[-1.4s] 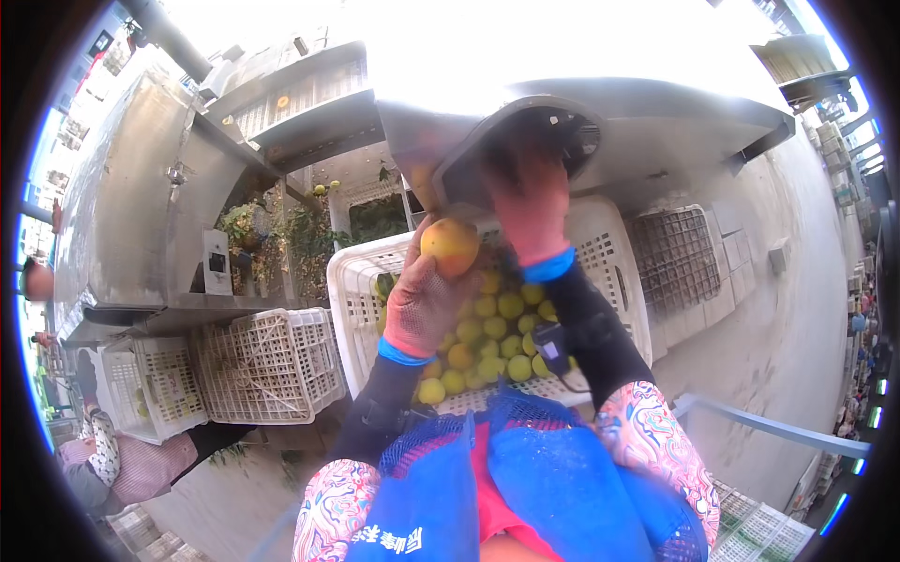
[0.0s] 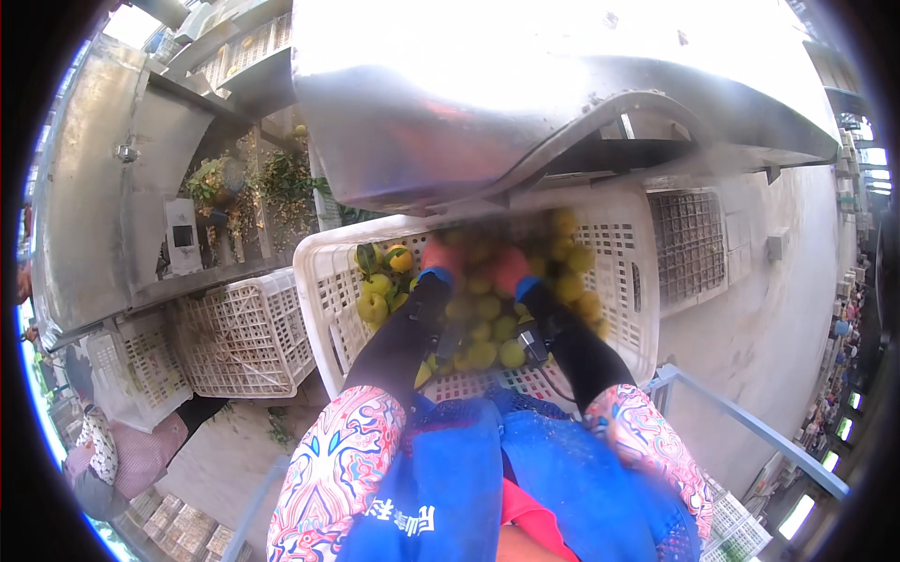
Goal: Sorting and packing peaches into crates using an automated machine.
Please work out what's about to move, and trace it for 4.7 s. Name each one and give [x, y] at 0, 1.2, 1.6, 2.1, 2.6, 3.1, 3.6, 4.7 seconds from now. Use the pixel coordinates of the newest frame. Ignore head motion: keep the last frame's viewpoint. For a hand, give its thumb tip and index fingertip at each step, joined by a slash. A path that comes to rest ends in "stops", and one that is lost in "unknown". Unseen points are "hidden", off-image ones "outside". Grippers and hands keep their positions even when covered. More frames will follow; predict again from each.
yellow-green peach: hidden hidden hidden hidden hidden [498, 261] [501, 196] hidden
green peach: hidden hidden hidden hidden hidden [442, 256] [421, 267] [503, 191]
green peach: hidden hidden hidden hidden hidden [456, 303] [441, 315] [464, 314]
left hand: [472, 244]/[447, 234] [434, 276]/[461, 222] [445, 261]/[467, 217] [473, 298]/[479, 262] [474, 288]/[469, 270] [398, 258]/[469, 234] [381, 272]/[447, 241] [437, 251]/[482, 253]
right hand: [474, 264]/[483, 240] [483, 185]/[517, 143] [451, 283]/[481, 207] [492, 161]/[514, 111] [512, 278]/[507, 263] [478, 286]/[525, 214] [467, 195]/[535, 153] [473, 203]/[520, 163]

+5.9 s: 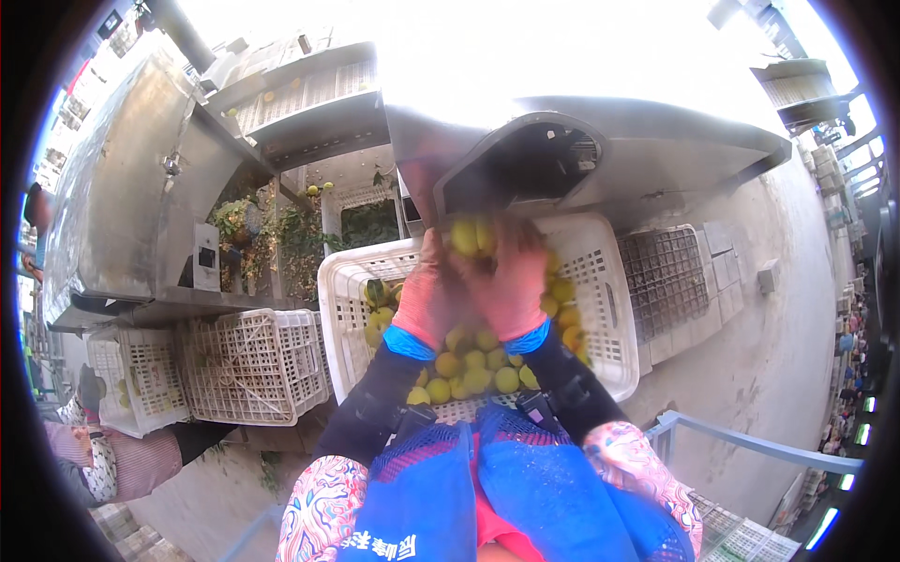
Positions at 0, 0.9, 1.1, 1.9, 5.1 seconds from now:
yellow peach: hidden hidden [513, 297] [489, 230] hidden
yellow-green peach: hidden hidden [475, 283] [442, 263] hidden
left hand: [468, 260]/[461, 238] [492, 332]/[479, 314] [488, 317]/[478, 285] [423, 269]/[466, 255] [444, 327]/[427, 310]
right hand: [457, 253]/[493, 203] [511, 302]/[516, 294] [511, 298]/[503, 284] [468, 246]/[511, 190] [459, 316]/[467, 297]

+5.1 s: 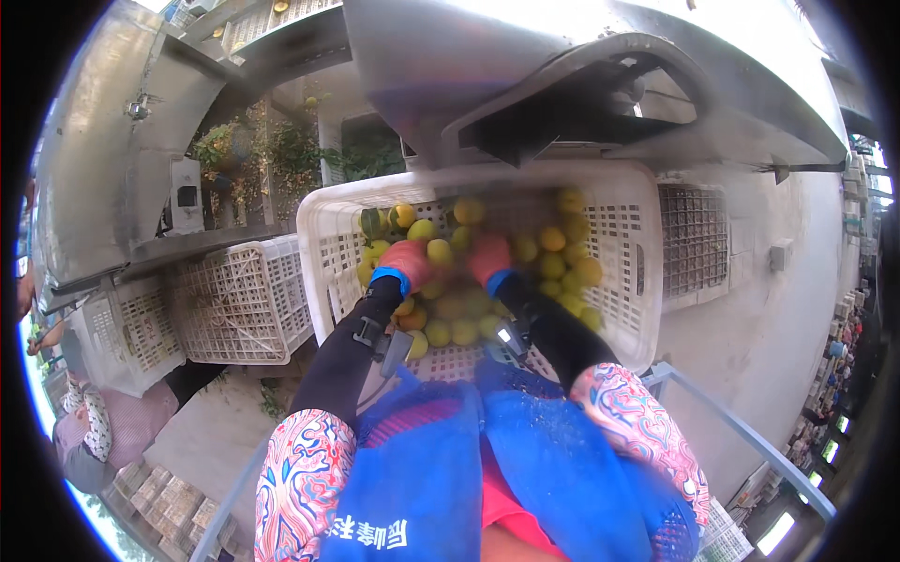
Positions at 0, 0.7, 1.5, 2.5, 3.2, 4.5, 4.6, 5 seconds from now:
green peach: [440, 253] [416, 242] [434, 208] [498, 135] hidden hidden hidden hidden
yellow-green peach: hidden [434, 299] [445, 274] [444, 253] [470, 201] hidden hidden hidden
left hand: [446, 269]/[428, 247] [376, 263]/[442, 215] [395, 219]/[450, 197] [456, 236]/[466, 205] [434, 201]/[463, 180] [404, 224]/[448, 198] [399, 226]/[445, 197] [400, 220]/[446, 188]
right hand: [464, 252]/[473, 230] [466, 274]/[480, 206] [504, 112]/[529, 80] [482, 145]/[531, 108] [455, 230]/[504, 157] [465, 271]/[500, 192] [469, 257]/[514, 176] [500, 115]/[531, 93]

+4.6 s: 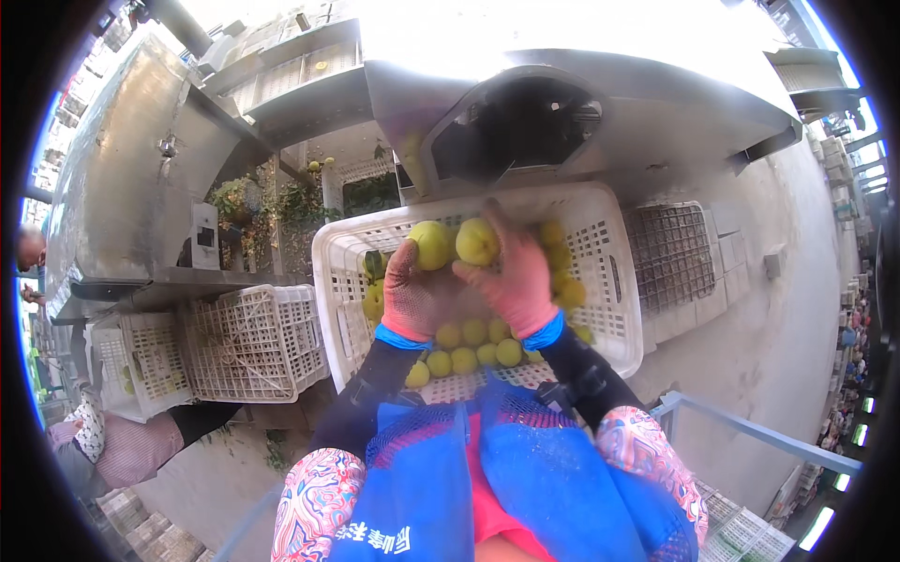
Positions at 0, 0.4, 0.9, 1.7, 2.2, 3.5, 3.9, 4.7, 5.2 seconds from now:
green peach: [430, 244] [434, 237] [460, 220] hidden hidden hidden hidden hidden hidden
yellow peach: hidden hidden hidden [459, 252] [479, 233] hidden hidden hidden hidden
left hand: [400, 243]/[436, 221] [400, 235]/[436, 212] [428, 250]/[453, 233] [443, 296]/[433, 280] [427, 273]/[421, 228] [469, 359]/[480, 329] [484, 322]/[473, 302] [394, 237]/[445, 218] [435, 246]/[441, 212]
right hand: [457, 267]/[488, 197] [476, 154]/[499, 133] [442, 240]/[472, 179] [446, 264]/[472, 242] [463, 254]/[496, 194] [478, 155]/[500, 118] [531, 268]/[528, 246] [460, 253]/[489, 193] [480, 158]/[492, 136]

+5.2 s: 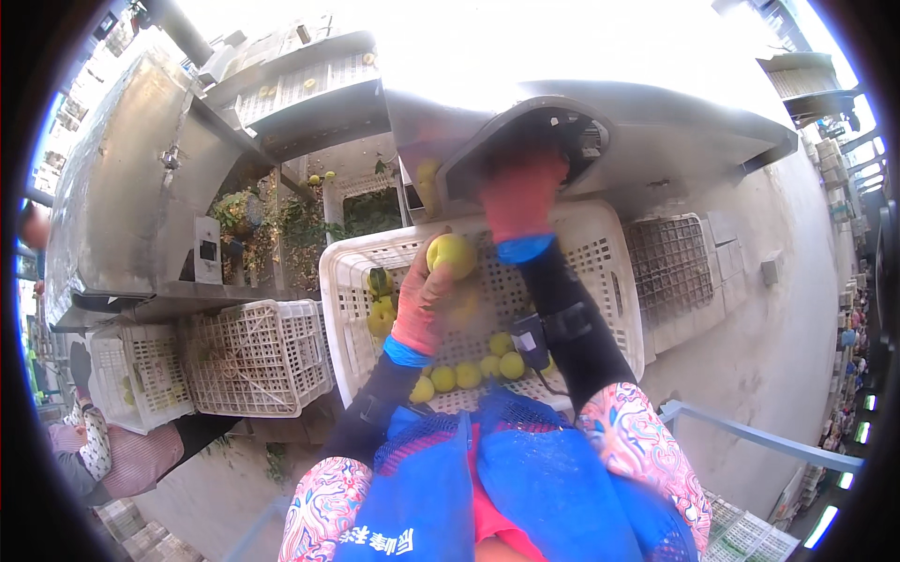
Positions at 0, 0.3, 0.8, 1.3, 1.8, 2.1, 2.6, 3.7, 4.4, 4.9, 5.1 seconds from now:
yellow peach with leaf: [458, 303] [452, 302] [456, 268] [453, 275] [474, 218] [480, 196] hidden hidden hidden hidden hidden
blushed yellow peach: hidden hidden hidden hidden hidden hidden hidden [454, 285] [426, 245] [441, 248] [453, 263]
left hand: [443, 264]/[447, 230] [428, 251]/[444, 223] [436, 250]/[458, 235] [434, 248]/[442, 235] [435, 227]/[460, 214] [452, 253]/[460, 239] [421, 317]/[408, 282] [445, 278]/[465, 272] [400, 251]/[443, 220] [452, 275]/[438, 222] [464, 288]/[451, 229]
right hand: [485, 178]/[497, 156] [455, 275]/[471, 218] [483, 175]/[498, 145] [440, 296]/[456, 231] [454, 236]/[496, 180] [463, 200]/[501, 153] [556, 287]/[563, 282] [506, 298]/[503, 269] [459, 244]/[496, 189] [454, 242]/[481, 180] [452, 291]/[472, 219]

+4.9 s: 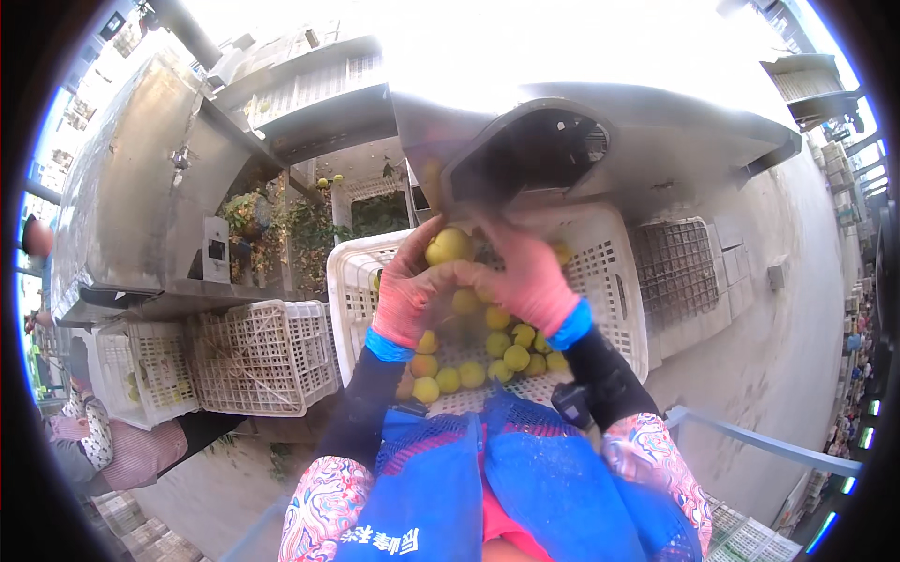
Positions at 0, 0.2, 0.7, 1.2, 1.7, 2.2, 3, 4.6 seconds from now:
blushed yellow peach: [450, 249] [461, 263] [496, 173] hidden hidden hidden hidden hidden
orange-yellow peach: hidden hidden [467, 269] [467, 271] [455, 261] [451, 254] [485, 219] hidden
green peach: hidden hidden hidden hidden [465, 297] [456, 299] [455, 272] hidden
left hand: [460, 275]/[447, 223] [472, 288]/[460, 230] [458, 271]/[443, 245] [484, 269]/[451, 263] [439, 261]/[472, 256] [439, 261]/[457, 242] [456, 242]/[454, 218] [447, 310]/[424, 277]
right hand: [463, 242]/[489, 181] [460, 291]/[481, 220] [484, 189]/[501, 152] [496, 296]/[498, 285] [482, 278]/[505, 229] [486, 195]/[510, 157] [469, 242]/[510, 187] [511, 254]/[511, 232]

